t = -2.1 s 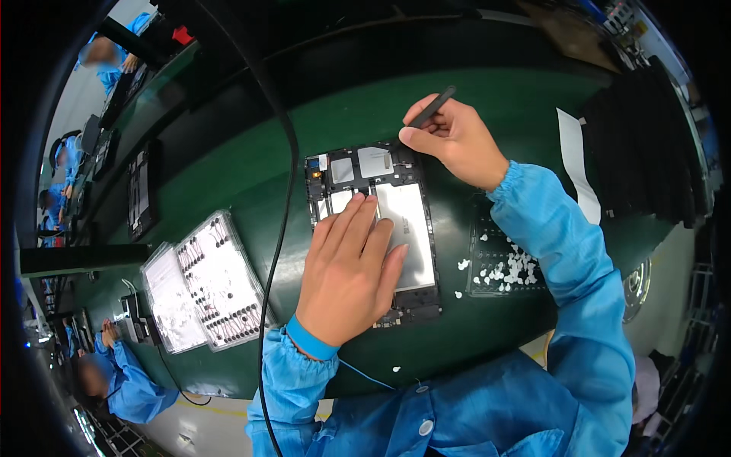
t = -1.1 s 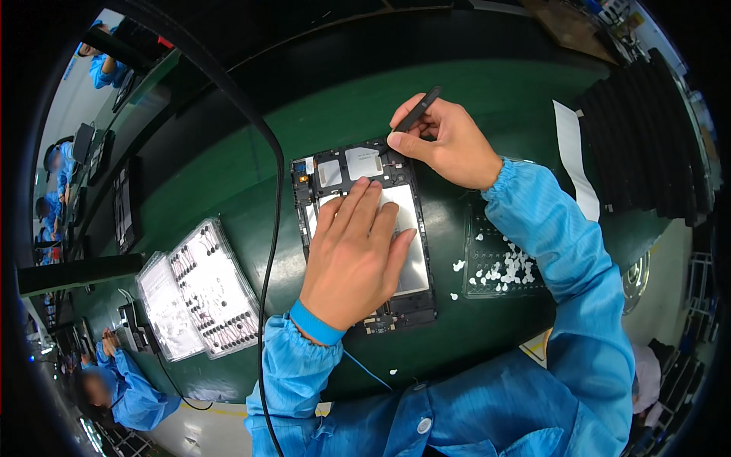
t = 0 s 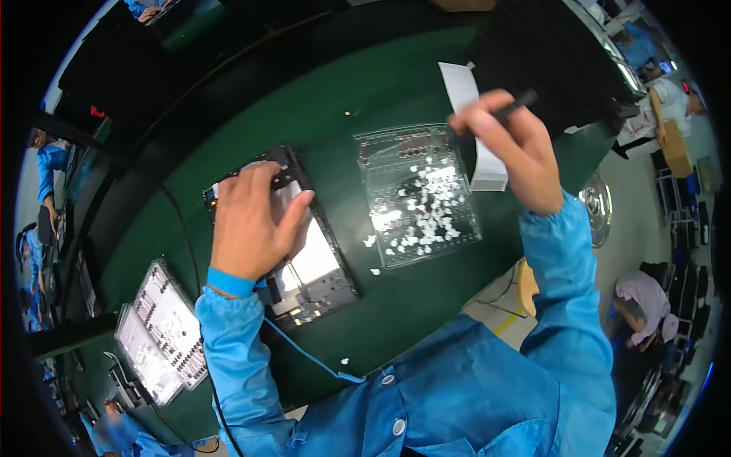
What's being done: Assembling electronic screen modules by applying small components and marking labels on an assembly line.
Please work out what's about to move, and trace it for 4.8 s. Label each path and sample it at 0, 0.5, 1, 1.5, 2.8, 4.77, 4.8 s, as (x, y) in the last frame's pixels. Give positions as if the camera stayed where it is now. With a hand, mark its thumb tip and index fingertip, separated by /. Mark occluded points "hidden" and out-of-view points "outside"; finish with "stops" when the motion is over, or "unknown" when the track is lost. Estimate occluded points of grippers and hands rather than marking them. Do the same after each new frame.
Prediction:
black tweezers: (500, 112) (412, 133) (436, 136) (452, 257) (320, 157) (294, 137) (295, 136)
small round wired component: hidden hidden (418, 137) (405, 245) (291, 182) (286, 176) (286, 176)
left hand: (301, 199)/(277, 171) (434, 258)/(421, 233) (432, 255)/(416, 231) (404, 256)/(403, 240) (285, 215)/(282, 210) (274, 181)/(273, 181) (275, 179)/(273, 179)
right hand: (468, 124)/(459, 114) (412, 149)/(411, 141) (420, 148)/(422, 148) (415, 266)/(415, 258) (295, 182)/(309, 190) (296, 178)/(313, 150) (296, 177)/(313, 150)

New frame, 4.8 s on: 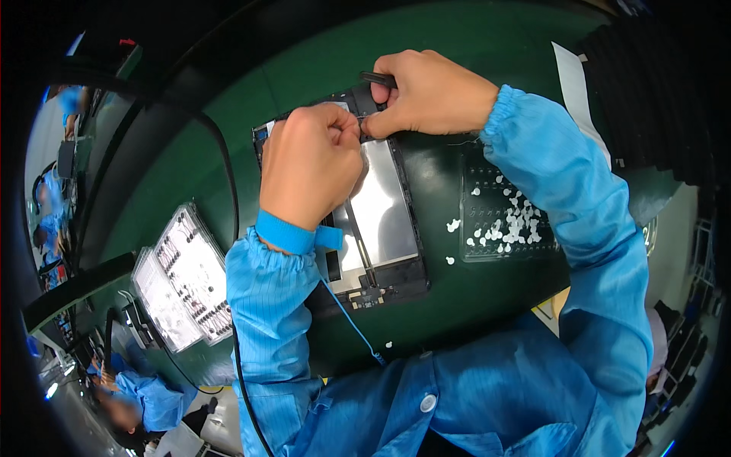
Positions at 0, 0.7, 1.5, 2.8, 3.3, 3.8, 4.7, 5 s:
black tweezers: (380, 79) (367, 86) (499, 164) hidden hidden (531, 295) (409, 98) (420, 100)
black and silver screen module: (346, 198) (346, 198) (353, 205) (173, 133) stops
left hand: (347, 128)/(344, 126) (332, 147)/(326, 134) (307, 254)/(292, 203) (315, 256)/(290, 232) (313, 284)/(296, 255) (329, 276)/(300, 250) (342, 291)/(319, 260) (346, 289)/(323, 259)
right hand: (375, 130)/(399, 100) (371, 125)/(389, 86) (437, 168)/(442, 135) (489, 293)/(498, 281) (476, 273)/(478, 264) (525, 290)/(527, 289) (399, 116)/(417, 103) (405, 112)/(426, 100)

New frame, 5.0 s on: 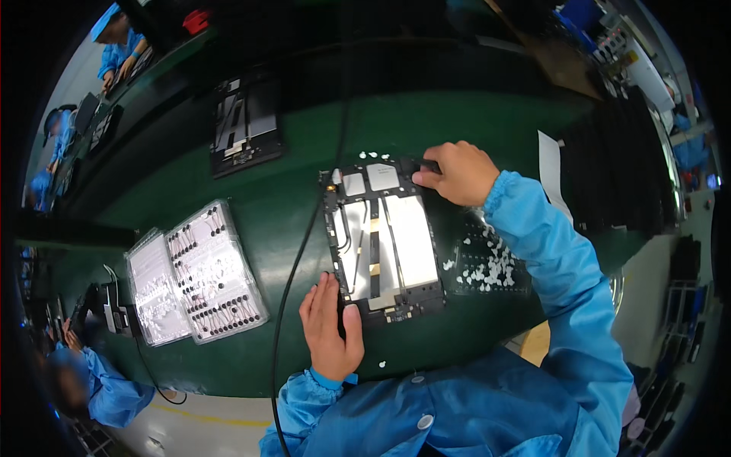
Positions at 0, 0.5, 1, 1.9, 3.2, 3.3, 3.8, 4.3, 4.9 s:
black tweezers: (428, 166) (580, 263) (555, 208) (587, 267) (565, 245) (566, 247) (600, 242) (404, 150) (382, 155)
left hand: (348, 309)/(333, 279) (468, 320)/(470, 295) (510, 261)/(506, 240) (540, 275)/(548, 261) (536, 287)/(536, 260) (536, 287)/(536, 259) (544, 300)/(550, 267) (361, 274)/(356, 253) (346, 258)/(338, 237)
right hand: (417, 173)/(432, 166) (604, 234)/(579, 251) (546, 214)/(547, 201) (574, 261)/(573, 253) (553, 243)/(553, 240) (554, 243)/(555, 241) (595, 239)/(588, 232) (379, 152)/(381, 154) (354, 161)/(362, 161)

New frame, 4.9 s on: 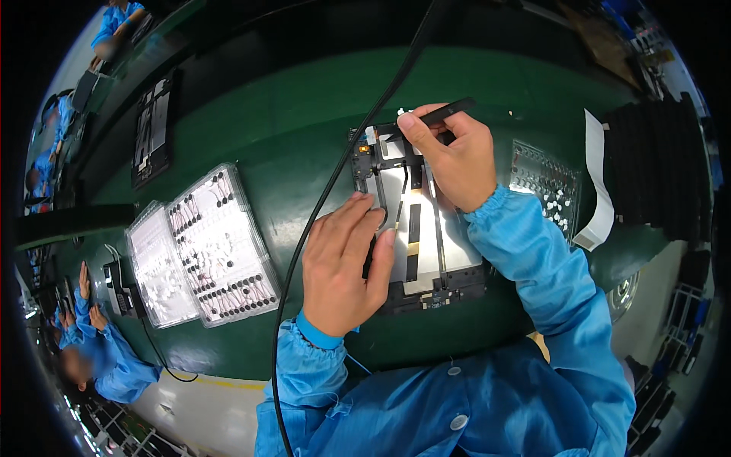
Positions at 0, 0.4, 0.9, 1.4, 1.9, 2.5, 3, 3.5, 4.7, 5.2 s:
black tweezers: (434, 117) (433, 118) (429, 119) (454, 96) (622, 270) (603, 243) (603, 241) (604, 243) (482, 111) (474, 118)
left hand: (386, 236)/(379, 211) (387, 235)/(381, 212) (406, 225)/(396, 193) (433, 197)/(406, 154) (524, 266)/(539, 226) (568, 282)/(570, 253) (569, 284)/(571, 253) (569, 286)/(572, 253) (450, 249)/(447, 214) (451, 208)/(446, 173)
right hand: (401, 120)/(408, 121) (400, 121)/(407, 122) (397, 123)/(404, 122) (418, 100)/(424, 96) (616, 261)/(615, 253) (593, 239)/(594, 232) (593, 237)/(593, 232) (593, 237)/(593, 234) (455, 116)/(457, 116) (451, 119)/(456, 117)

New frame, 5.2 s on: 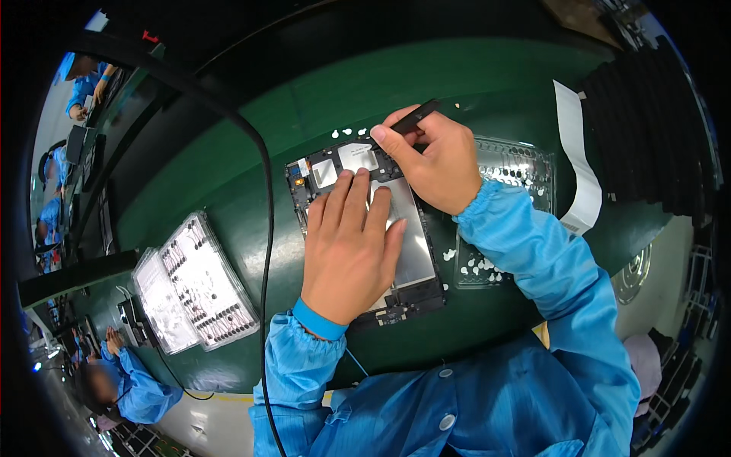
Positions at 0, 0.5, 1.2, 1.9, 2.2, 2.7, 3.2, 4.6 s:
black tweezers: (405, 122) (404, 122) (445, 102) (546, 177) (527, 171) (542, 261) (543, 291) (516, 266)
small round wired component: hidden hidden hidden (532, 177) (519, 171) (511, 257) (499, 285) (474, 270)
left hand: (396, 222)/(383, 188) (401, 211)/(384, 178) (417, 205)/(393, 163) (505, 266)/(508, 236) (506, 274)/(505, 246) (509, 274)/(502, 253) (497, 299)/(502, 293) (466, 290)/(464, 276)
right hand: (378, 131)/(388, 126) (377, 132)/(388, 129) (410, 108)/(417, 98) (539, 187)/(537, 175) (527, 180)/(530, 169) (517, 266)/(519, 254) (510, 299)/(504, 284) (490, 279)/(490, 261)

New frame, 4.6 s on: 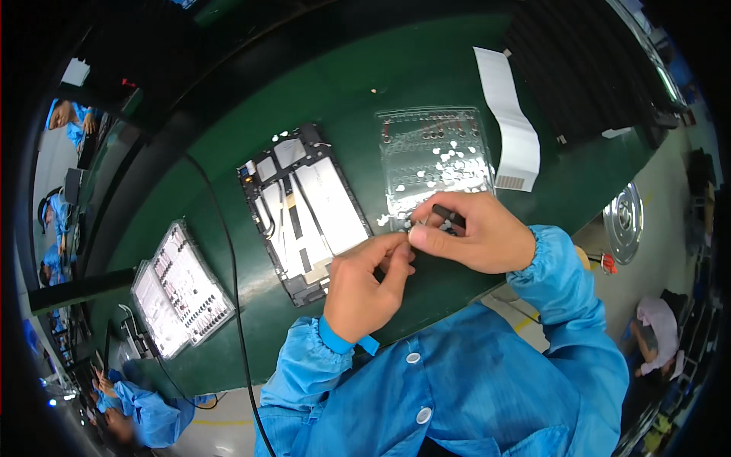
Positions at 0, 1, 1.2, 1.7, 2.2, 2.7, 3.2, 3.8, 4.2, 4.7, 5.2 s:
black tweezers: (449, 216) (342, 122) (336, 125) (329, 137) (318, 131) (382, 191) (373, 147) (348, 218) (333, 263) (300, 275) (304, 265)
black and silver screen module: (304, 214) (304, 214) (304, 214) (304, 214) (304, 214) (308, 216) (293, 194) (234, 124) (180, 167) stops
small round wired component: (408, 228) (322, 152) (320, 157) (318, 160) (314, 159) hidden hidden hidden hidden hidden hidden
left hand: (403, 249)/(404, 238) (315, 173)/(316, 178) (313, 172)/(313, 177) (304, 164)/(307, 168) (302, 163)/(301, 159) (290, 255)/(266, 237) (247, 247)/(253, 230) (275, 249)/(276, 238) (308, 311)/(302, 299) (271, 406)/(267, 398) (138, 437)/(126, 416)
right hand: (421, 232)/(423, 218) (326, 152)/(347, 142) (321, 156)/(343, 141) (324, 155)/(339, 134) (324, 153)/(331, 126) (353, 204)/(364, 183) (329, 164)/(331, 158) (243, 101)/(261, 93) (312, 285)/(316, 253) (316, 278)/(292, 261) (322, 268)/(305, 257)

